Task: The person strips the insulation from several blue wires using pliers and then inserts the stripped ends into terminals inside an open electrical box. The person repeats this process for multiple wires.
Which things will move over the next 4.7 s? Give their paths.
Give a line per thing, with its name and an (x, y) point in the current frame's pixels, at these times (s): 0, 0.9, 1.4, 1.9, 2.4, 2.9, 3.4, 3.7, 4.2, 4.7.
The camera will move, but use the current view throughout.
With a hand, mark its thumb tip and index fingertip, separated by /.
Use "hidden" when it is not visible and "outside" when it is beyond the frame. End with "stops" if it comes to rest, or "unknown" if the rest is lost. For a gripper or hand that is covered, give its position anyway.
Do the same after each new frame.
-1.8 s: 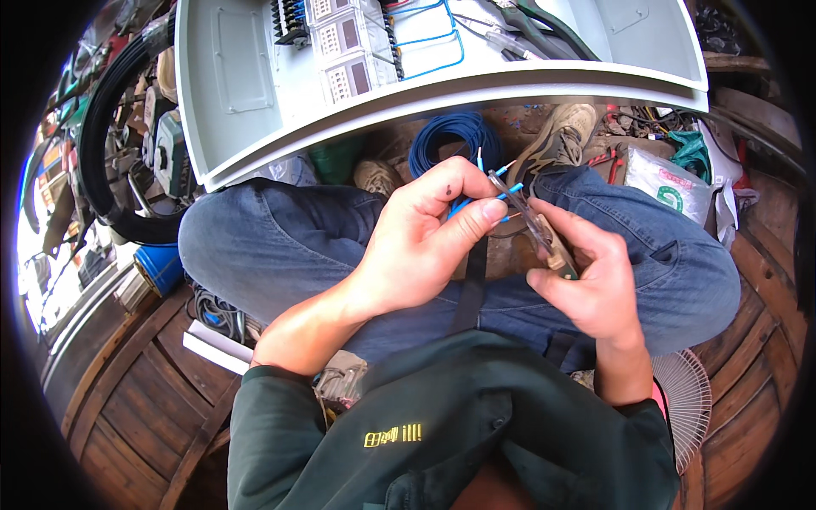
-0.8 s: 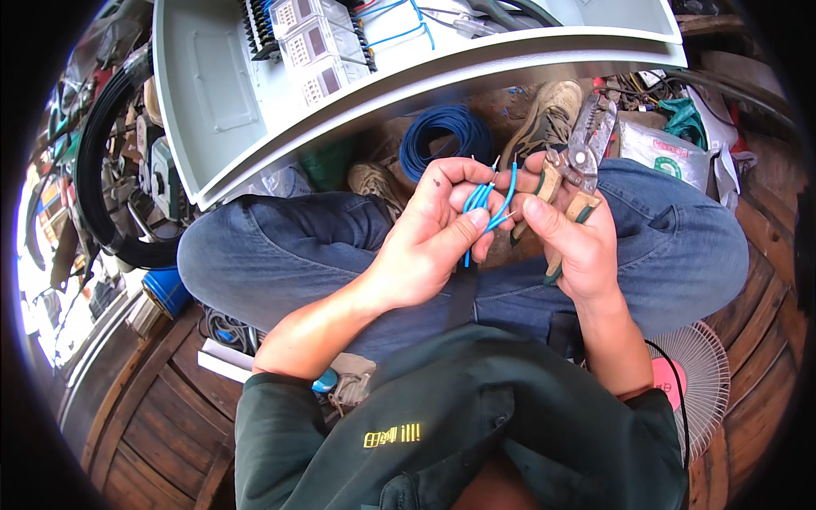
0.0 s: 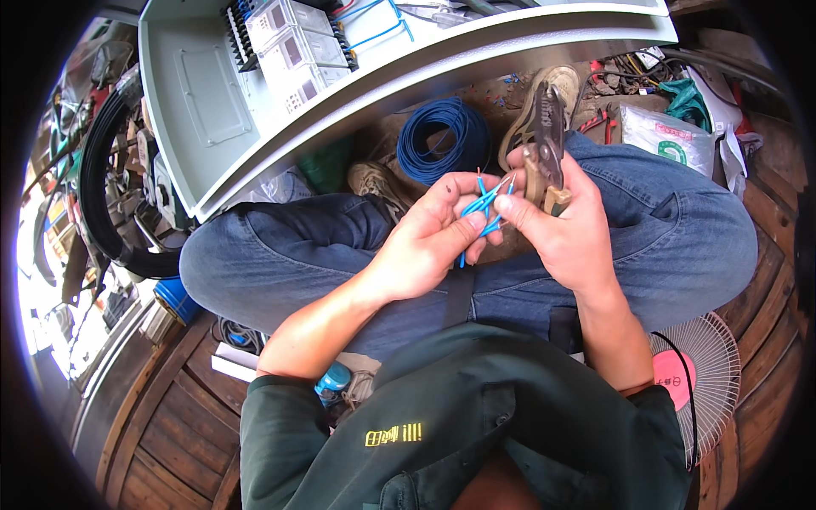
wire stripping pliers with tan handles: (548, 163) (485, 240) (476, 274) (549, 271) (538, 232) (582, 199) (520, 214) (515, 212) (514, 214) (508, 222)
bunch of short blue wires: (482, 209) (467, 276) (479, 254) (492, 228) (465, 212) (474, 213) (413, 192) (415, 194) (412, 195) (426, 205)
left hand: (486, 217)/(496, 183) (498, 256)/(508, 212) (495, 272)/(511, 251) (492, 252)/(510, 247) (496, 219)/(492, 217) (503, 229)/(501, 227) (456, 208)/(461, 193) (455, 216)/(460, 200) (455, 211)/(453, 200) (482, 223)/(441, 218)
right hand: (504, 199)/(513, 162) (499, 238)/(471, 203) (501, 257)/(470, 230) (507, 237)/(524, 204) (541, 246)/(522, 203) (524, 217)/(537, 168) (519, 236)/(530, 175) (527, 233)/(537, 173) (524, 235)/(532, 180) (500, 239)/(506, 204)

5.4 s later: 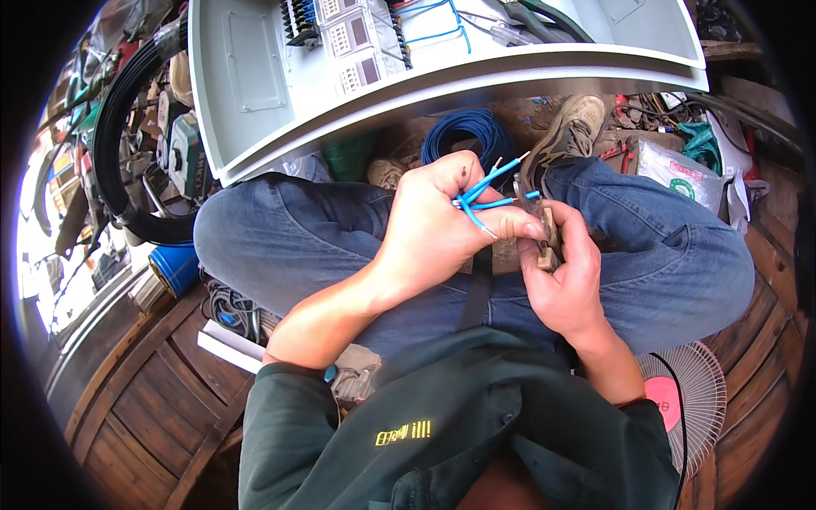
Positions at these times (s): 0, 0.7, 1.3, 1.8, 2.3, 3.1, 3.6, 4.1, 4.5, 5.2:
wire stripping pliers with tan handles: (543, 229) (564, 229) (555, 229) (622, 202) (609, 199) (588, 226) (580, 219) (605, 219) (548, 228) (551, 193)
bunch of short blue wires: (477, 196) (479, 197) (488, 199) (526, 217) (526, 228) (519, 238) (517, 245) (490, 223) (507, 191) hidden
left hand: (535, 228)/(477, 214) (457, 125)/(485, 169) (463, 123)/(500, 156) (560, 222)/(555, 234) (558, 234)/(545, 252) (555, 255)/(538, 266) (556, 257)/(542, 267) (478, 135)/(505, 164) (480, 135)/(506, 159) (505, 238)/(535, 193)
right hand: (524, 248)/(539, 211) (515, 245)/(537, 198) (517, 232)/(527, 216) (580, 201)/(585, 176) (556, 202)/(568, 183) (547, 215)/(566, 185) (546, 225)/(546, 208) (548, 233)/(565, 200) (516, 223)/(537, 201) (527, 221)/(529, 219)

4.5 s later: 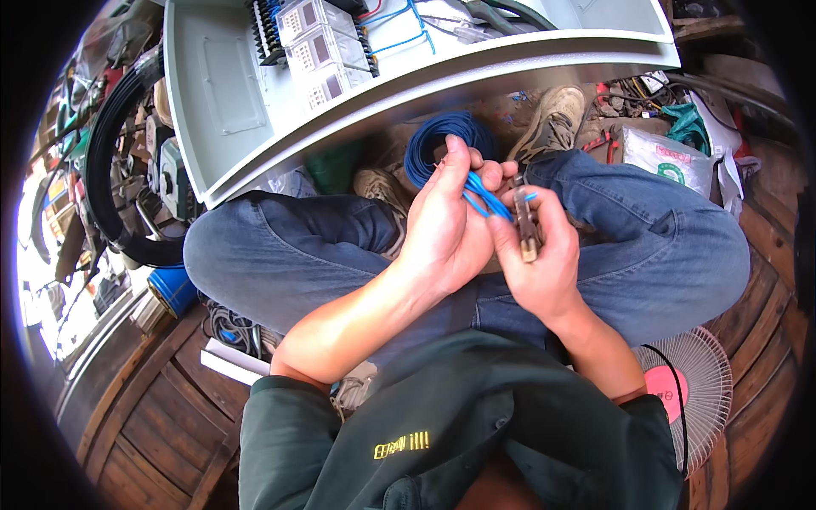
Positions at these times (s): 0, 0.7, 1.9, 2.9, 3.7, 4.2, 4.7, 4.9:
wire stripping pliers with tan handles: (525, 226) (527, 190) (592, 192) (528, 212) (527, 224) (532, 205) (558, 202) (542, 208)
bunch of short blue wires: (479, 193) hidden (470, 200) (435, 202) (439, 205) (450, 195) (465, 183) (458, 179)
left hand: (448, 139)/(475, 160) (483, 240)/(509, 191) (508, 194)/(510, 196) (479, 197)/(485, 191) (505, 216)/(478, 206) (511, 199)/(492, 172) (498, 183)/(488, 158) (482, 182)/(495, 172)
right hand: (492, 224)/(512, 200) (503, 221)/(506, 218) (538, 204)/(553, 173) (532, 224)/(550, 180) (510, 242)/(524, 204) (502, 229)/(518, 201) (529, 219)/(548, 185) (531, 225)/(552, 180)

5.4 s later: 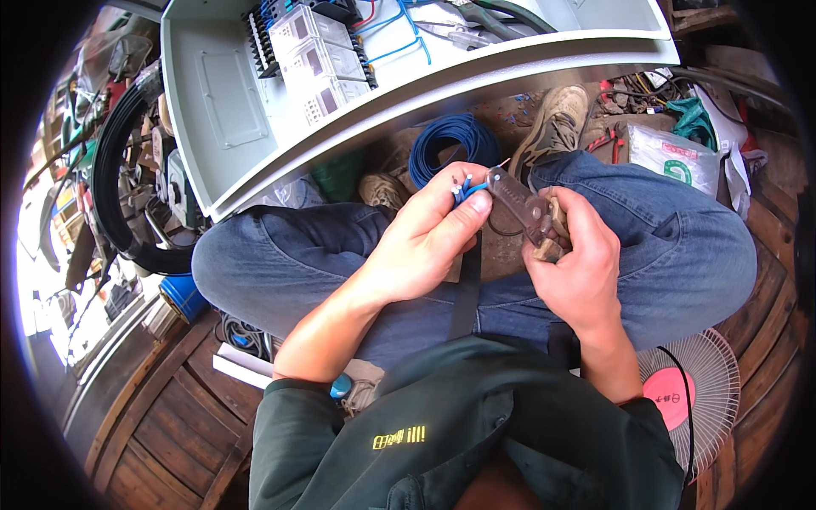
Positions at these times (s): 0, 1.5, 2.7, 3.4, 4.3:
wire stripping pliers with tan handles: (535, 217) (532, 221) (526, 231) (540, 215) (574, 202)
bunch of short blue wires: (467, 191) (438, 212) (446, 218) (457, 196) (454, 189)
left hand: (484, 198)/(499, 190) (484, 208)/(483, 203) (502, 223)/(477, 215) (500, 200)/(485, 177) (448, 168)/(475, 159)
right hand: (537, 233)/(550, 191) (535, 238)/(541, 195) (523, 255)/(528, 218) (511, 235)/(529, 200) (544, 226)/(562, 186)

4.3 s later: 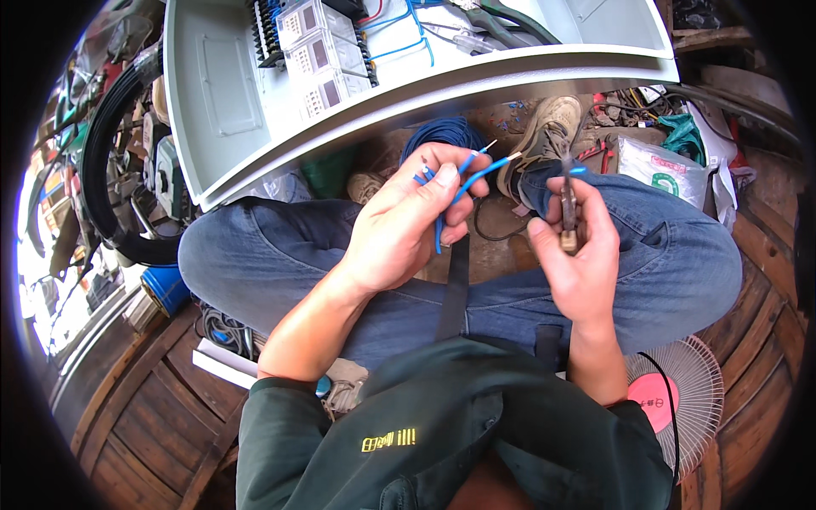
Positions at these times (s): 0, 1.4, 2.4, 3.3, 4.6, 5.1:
wire stripping pliers with tan handles: (567, 208) (530, 221) (557, 203) (541, 216) (523, 216) (523, 215)
bunch of short blue wires: (454, 189) (460, 210) (463, 181) (462, 174) (453, 190) (453, 188)
left hand: (450, 167)/(476, 160) (497, 216)/(491, 208) (486, 196)/(483, 177) (476, 188)/(492, 186) (478, 204)/(488, 184) (483, 203)/(489, 180)
right hand: (537, 230)/(556, 192) (532, 239)/(542, 202) (523, 234)/(535, 201) (538, 234)/(547, 194) (527, 238)/(537, 191) (528, 239)/(537, 190)

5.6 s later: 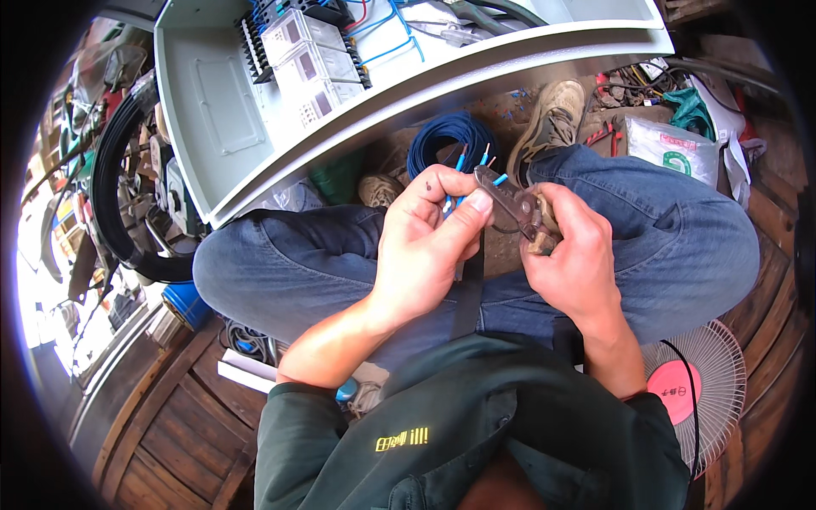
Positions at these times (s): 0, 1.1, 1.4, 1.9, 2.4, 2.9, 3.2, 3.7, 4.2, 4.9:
wire stripping pliers with tan handles: (528, 210) (526, 209) (624, 190) (558, 189) (605, 184) (596, 187) (594, 193) (590, 199) (579, 199) (547, 207)
bunch of short blue wires: (456, 189) (457, 192) (447, 180) (497, 182) (503, 213) (502, 216) (516, 227) (511, 233) (499, 236) (450, 192)
left hand: (485, 206)/(480, 197) (516, 213)/(470, 204) (503, 203)/(471, 176) (511, 235)/(526, 191) (488, 192)/(502, 169) (493, 196)/(508, 157) (508, 221)/(504, 155) (506, 232)/(513, 222) (512, 234)/(526, 221) (475, 183)/(485, 178)
right hand: (531, 232)/(536, 193) (519, 236)/(524, 197) (573, 192)/(580, 158) (511, 207)/(534, 174) (544, 190)/(562, 163) (540, 197)/(557, 168) (541, 208)/(557, 178) (540, 215)/(553, 184) (531, 216)/(544, 184) (532, 219)/(550, 181)

